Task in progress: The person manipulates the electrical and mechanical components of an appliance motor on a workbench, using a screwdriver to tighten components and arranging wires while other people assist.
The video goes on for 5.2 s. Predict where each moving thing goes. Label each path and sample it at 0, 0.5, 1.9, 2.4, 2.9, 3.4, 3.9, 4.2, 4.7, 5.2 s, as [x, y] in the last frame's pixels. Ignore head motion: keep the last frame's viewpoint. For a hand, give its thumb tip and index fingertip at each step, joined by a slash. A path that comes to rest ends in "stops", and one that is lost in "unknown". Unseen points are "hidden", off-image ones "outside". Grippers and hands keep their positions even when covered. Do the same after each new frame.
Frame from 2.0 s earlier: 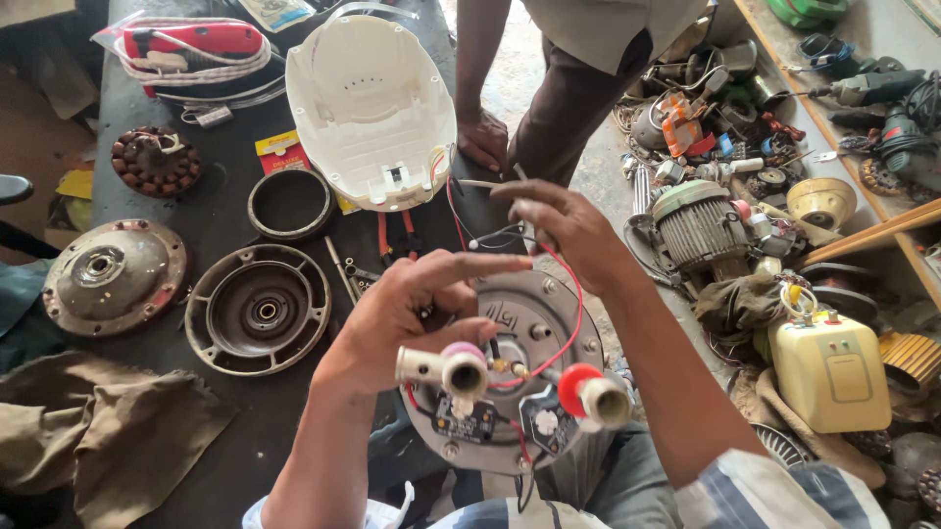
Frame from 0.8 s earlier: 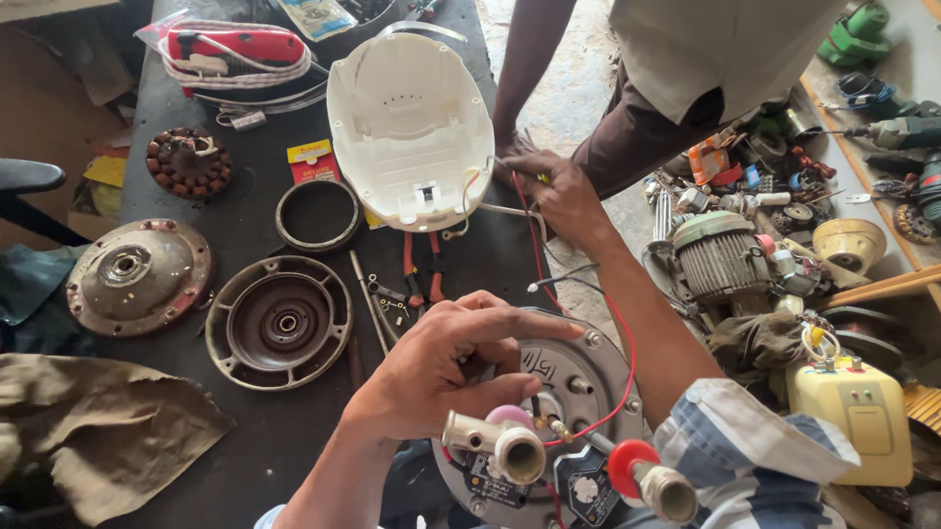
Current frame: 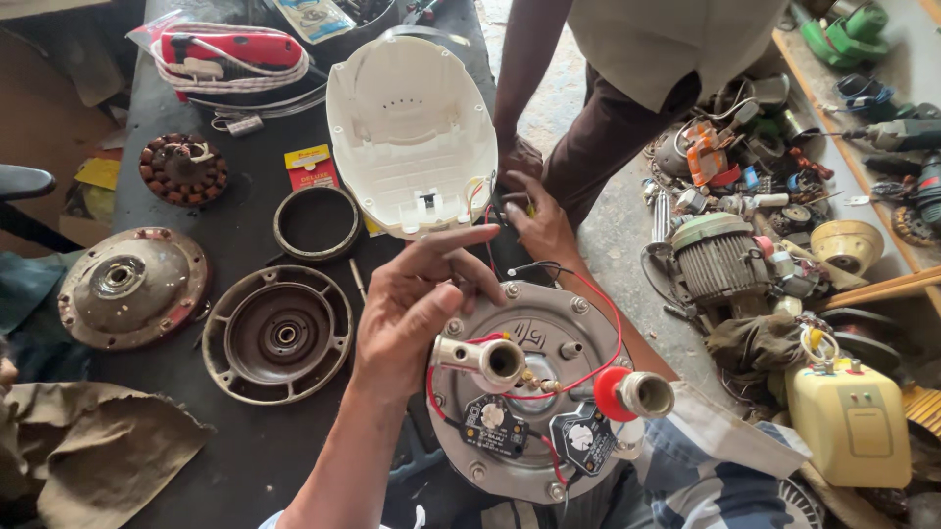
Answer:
yellow-handled screwdriver: [529, 207] hidden hidden hidden hidden hidden hidden hidden [554, 238] [571, 215]
power cord with red and black wires: [494, 217] [488, 207] [495, 209] [504, 205] [511, 204] [515, 200] [465, 202] [457, 206] [455, 208] [487, 204]
left hand: [455, 294]/[492, 225] [469, 177]/[473, 131] [530, 180]/[506, 168] [543, 176]/[514, 154] [533, 164]/[513, 122] [566, 155]/[569, 111] [492, 171]/[489, 119] [491, 150]/[487, 113] [498, 157]/[483, 117] [542, 192]/[535, 125]
right hand: [508, 205]/[506, 174] [514, 214]/[513, 189] [505, 229]/[516, 223] [534, 228]/[533, 218] [539, 253]/[548, 244] [523, 237]/[529, 229] [523, 233]/[530, 224] [535, 252]/[543, 239] [534, 264]/[536, 248] [545, 213]/[545, 205]

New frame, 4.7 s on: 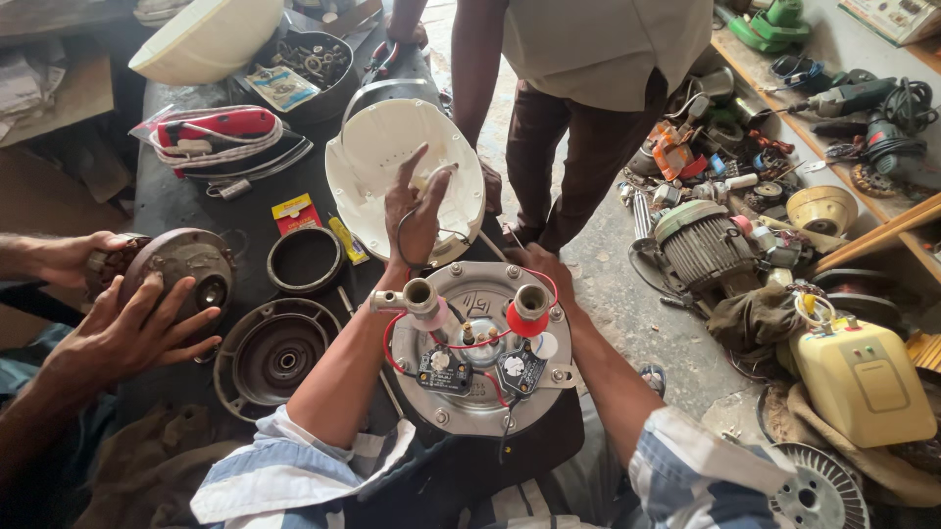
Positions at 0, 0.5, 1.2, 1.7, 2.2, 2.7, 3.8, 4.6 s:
yellow-handled screwdriver: [518, 244] [523, 219] [520, 220] [516, 229] [496, 210] [486, 191] [571, 169] [531, 222]
power cord with red and black wires: [419, 232] [442, 221] [481, 216] [447, 202] [444, 196] [438, 203] [483, 202] [461, 187]
left hand: [443, 179]/[425, 149] [481, 200]/[464, 145] [486, 236]/[511, 154] [472, 165]/[477, 126] [456, 145]/[458, 121] [447, 145]/[466, 132] [484, 157]/[480, 157] [433, 119]/[476, 133]
right hand: [503, 271]/[504, 256] [499, 221]/[500, 215] [516, 178]/[494, 191] [490, 204]/[472, 199] [470, 220]/[472, 201] [449, 215]/[445, 186] [519, 175]/[525, 178] [501, 236]/[495, 232]

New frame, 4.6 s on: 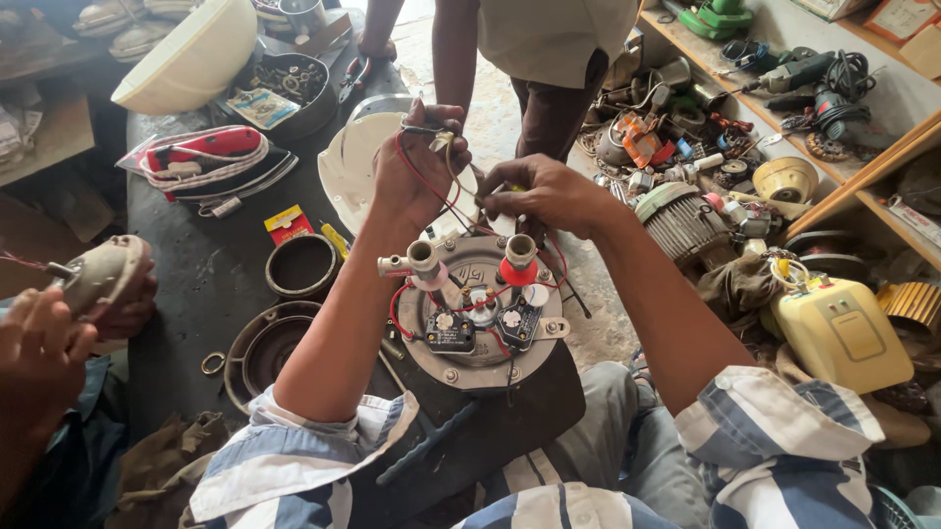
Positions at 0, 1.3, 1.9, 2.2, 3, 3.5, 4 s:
yellow-handled screwdriver: [512, 190] [493, 169] [571, 165] [597, 178] [543, 172] [607, 173] [607, 235]
power cord with red and black wires: [444, 165] [443, 170] [486, 177] [496, 196] [475, 179] [492, 163] [508, 201]
left hand: [411, 103]/[452, 113] [426, 106]/[463, 90] [462, 129]/[491, 136] [478, 152]/[502, 155] [440, 119]/[485, 126] [427, 146]/[455, 129] [479, 370]/[311, 287]
right hand: [485, 204]/[480, 204] [458, 196]/[468, 173] [560, 201]/[529, 186] [563, 222]/[546, 213] [525, 225]/[521, 216] [555, 188]/[551, 175] [558, 253]/[552, 240]

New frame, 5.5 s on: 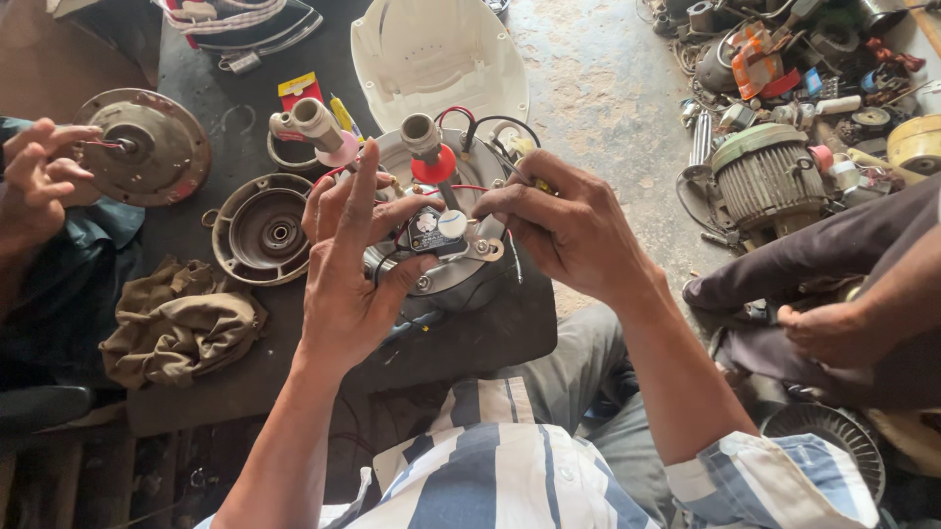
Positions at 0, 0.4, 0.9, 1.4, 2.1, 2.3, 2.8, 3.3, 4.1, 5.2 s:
yellow-handled screwdriver: [541, 185] [541, 186] [540, 184] [557, 203] [616, 174] [601, 153] [515, 178] [463, 167] [472, 168] [396, 196]
round metal heater tank with pipe fittings: [426, 217] [427, 217] [435, 218] [440, 219] [417, 219] [406, 208] [404, 201] [404, 206] [417, 210] [423, 217]
left hand: [447, 260]/[366, 140] [453, 261]/[378, 151] [457, 267]/[385, 157] [458, 271]/[397, 164] [452, 262]/[377, 166] [450, 261]/[375, 166] [435, 261]/[370, 162] [433, 251]/[365, 160] [445, 258]/[380, 167] [457, 264]/[391, 173]
right hand: [506, 213]/[481, 202] [505, 217]/[479, 209] [506, 219]/[475, 206] [503, 214]/[498, 194] [577, 174]/[578, 122] [576, 183]/[627, 100] [516, 191]/[528, 116] [469, 181]/[458, 97] [451, 193]/[472, 138] [381, 213]/[375, 144]

